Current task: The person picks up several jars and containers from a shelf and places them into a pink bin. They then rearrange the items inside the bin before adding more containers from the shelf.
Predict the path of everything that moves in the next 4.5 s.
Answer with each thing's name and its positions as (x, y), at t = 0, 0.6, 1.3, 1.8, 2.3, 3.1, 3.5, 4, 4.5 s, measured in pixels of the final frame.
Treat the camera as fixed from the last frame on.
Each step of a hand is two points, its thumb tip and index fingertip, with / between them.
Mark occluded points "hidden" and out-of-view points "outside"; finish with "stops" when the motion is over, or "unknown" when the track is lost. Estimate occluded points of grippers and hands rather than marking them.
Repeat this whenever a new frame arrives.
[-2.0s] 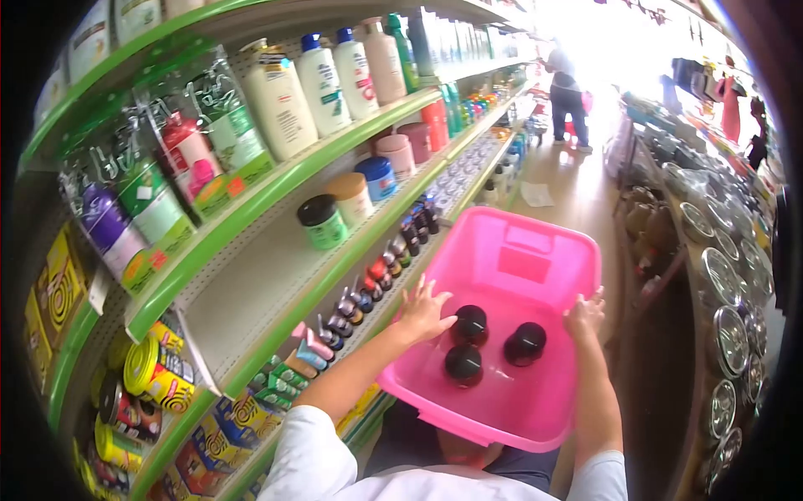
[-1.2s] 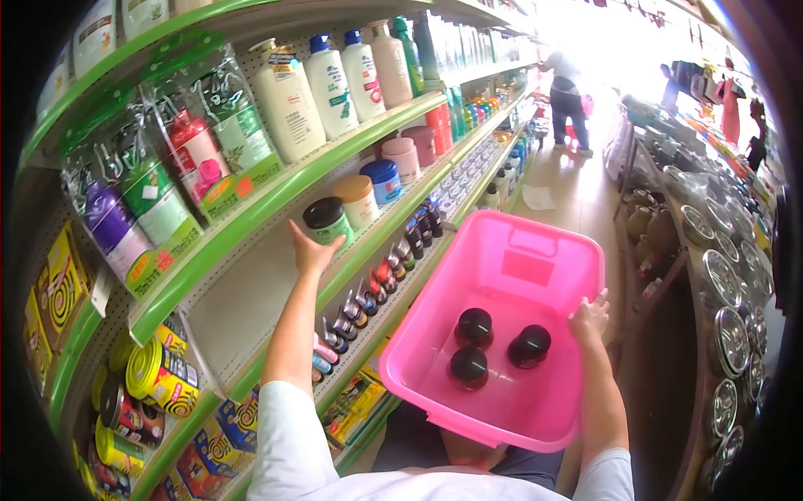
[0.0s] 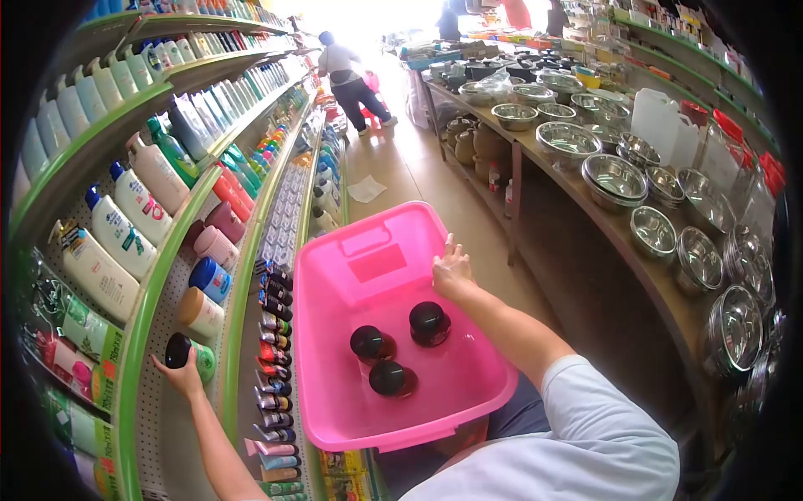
pink plastic bin: (395, 328) (398, 329) (397, 332) (397, 332) (397, 332) (393, 356) (393, 358) (394, 367) (394, 369)
green jar with black lid: (189, 357) (225, 353) (374, 326) (386, 335) (388, 340) (441, 365) (439, 357) stops
left hand: (188, 347)/(151, 353) (244, 368)/(190, 345) (390, 341)/(332, 298) (404, 351)/(359, 301) (409, 354)/(368, 305) (383, 417)/(364, 388) stops
right hand: (439, 272)/(439, 261) (436, 271)/(438, 261) (394, 302)/(387, 275) (399, 353)/(370, 312) (402, 360)/(372, 315) (461, 367)/(427, 366) (454, 356)/(425, 358) (354, 353)/(339, 339) (380, 348)/(366, 333)

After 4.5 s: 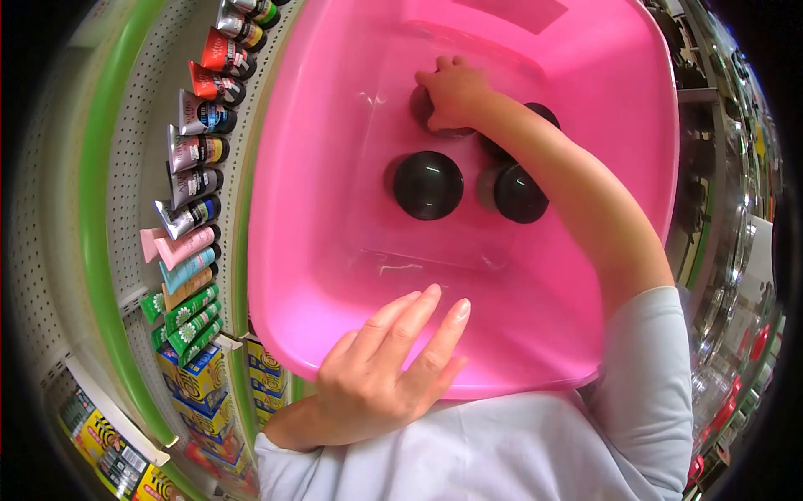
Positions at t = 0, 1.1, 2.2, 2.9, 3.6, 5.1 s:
pink plastic bin: (462, 194) (475, 179) (482, 184) (481, 192) (483, 149) (482, 172)
green jar with black lid: (514, 193) (514, 193) (514, 193) (528, 184) (519, 182) (519, 182)
dark jar with glossy black lid: (442, 110) (454, 99) stops
dark jar with glossy black lid: (532, 125) (532, 125) (517, 133) (524, 125) stops
left hand: (454, 354)/(457, 305) (450, 354)/(461, 309) (451, 349)/(464, 296) (450, 345)/(463, 296) (456, 369)/(464, 321) (584, 363)/(716, 300)
right hand: (437, 123)/(422, 83) (451, 147)/(452, 102) (519, 141)/(526, 104) (525, 195)/(518, 162) (660, 235)/(679, 198) (647, 237)/(681, 202)

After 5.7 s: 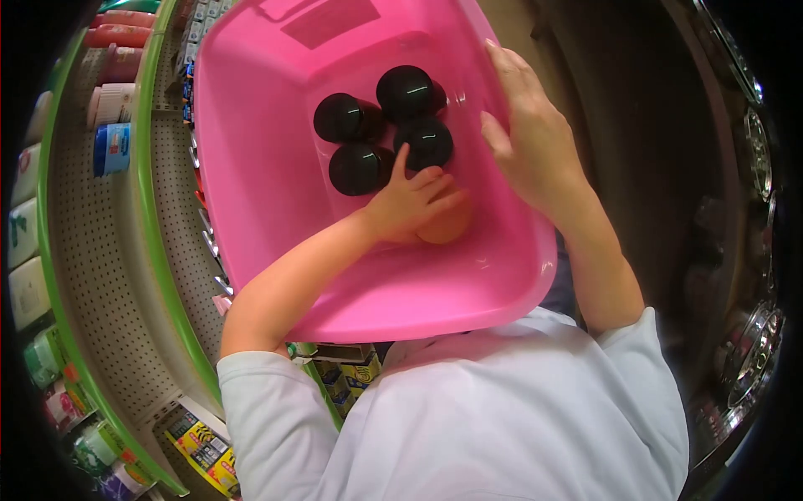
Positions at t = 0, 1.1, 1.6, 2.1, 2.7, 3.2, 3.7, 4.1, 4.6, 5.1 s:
pink plastic bin: (370, 163) (377, 162) (341, 153) (318, 147) (316, 132) (327, 133) (350, 155) (358, 138) (344, 108) (351, 90)
cream jar with tan lid: (443, 217) (459, 199) stops
blue jar with blue lid: (113, 149) (113, 149) (113, 149) (113, 149) (115, 144) (103, 179) (145, 206) (330, 205) (297, 68) (317, 82)
left hand: (427, 230)/(465, 198) (435, 206)/(462, 186) (279, 219)/(276, 206) (111, 178)/(82, 183) (114, 128)/(82, 171) (97, 169)/(80, 208) (139, 231)/(83, 203) (336, 243)/(296, 157) (309, 71)/(261, 37) (330, 87)/(282, 65)
right hand: (488, 112)/(494, 46) (484, 114)/(493, 47) (493, 115)/(486, 41) (490, 114)/(480, 38) (490, 121)/(482, 43) (493, 119)/(476, 39) (492, 115)/(486, 44) (489, 115)/(488, 44) (494, 129)/(481, 54) (490, 128)/(472, 66)

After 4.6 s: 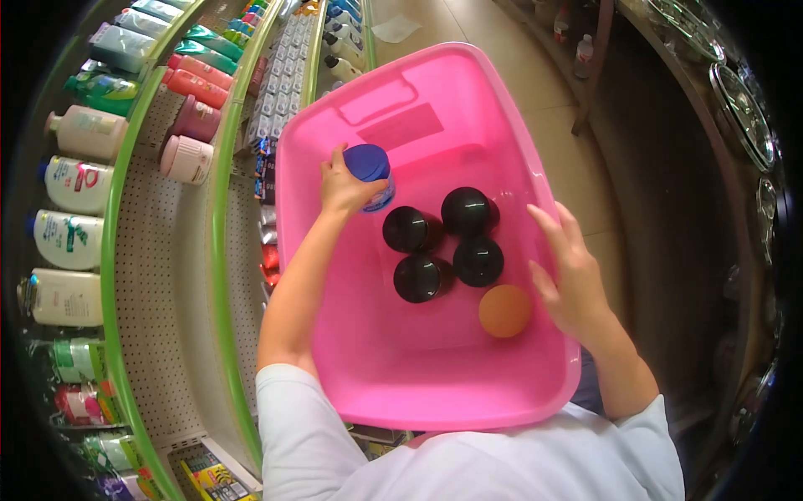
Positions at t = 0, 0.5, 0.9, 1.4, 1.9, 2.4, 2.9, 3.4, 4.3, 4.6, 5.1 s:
pink plastic bin: (424, 244) (430, 226) (432, 238) (406, 270) (406, 286) (406, 286) (405, 288) (408, 290) (420, 266) (424, 247) (420, 268)
blue jar with blue lid: (370, 175) (384, 184) (383, 184) (378, 189) stops
left hand: (383, 185)/(340, 142) (397, 194)/(354, 166) (380, 176)/(354, 155) (318, 297)/(269, 269) stops

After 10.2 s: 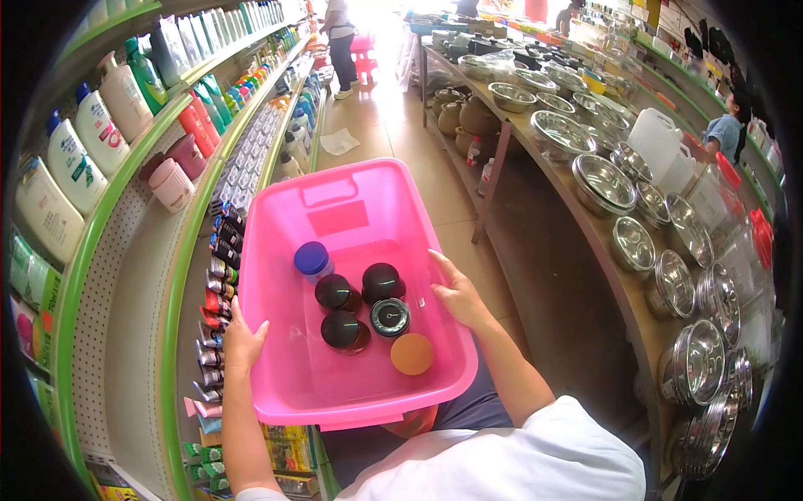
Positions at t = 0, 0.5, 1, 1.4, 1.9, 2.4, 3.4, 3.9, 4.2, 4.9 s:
pink plastic bin: (351, 296) (351, 296) (348, 296) (343, 302) (334, 298) (338, 273) (363, 260) (361, 276) (362, 278) (380, 258)
pale pink ribbed jar: (172, 185) (172, 185) (172, 185) (172, 185) (172, 185) (173, 186) (157, 203) (158, 215) (221, 214) (357, 239)
left hand: (265, 324)/(230, 294) (265, 324)/(230, 294) (266, 324)/(229, 295) (268, 325)/(228, 293) (220, 270)/(195, 240) (173, 184)/(138, 182) (159, 198)/(144, 200) (151, 218)/(147, 216) (215, 220)/(197, 199) (366, 244)/(343, 218)

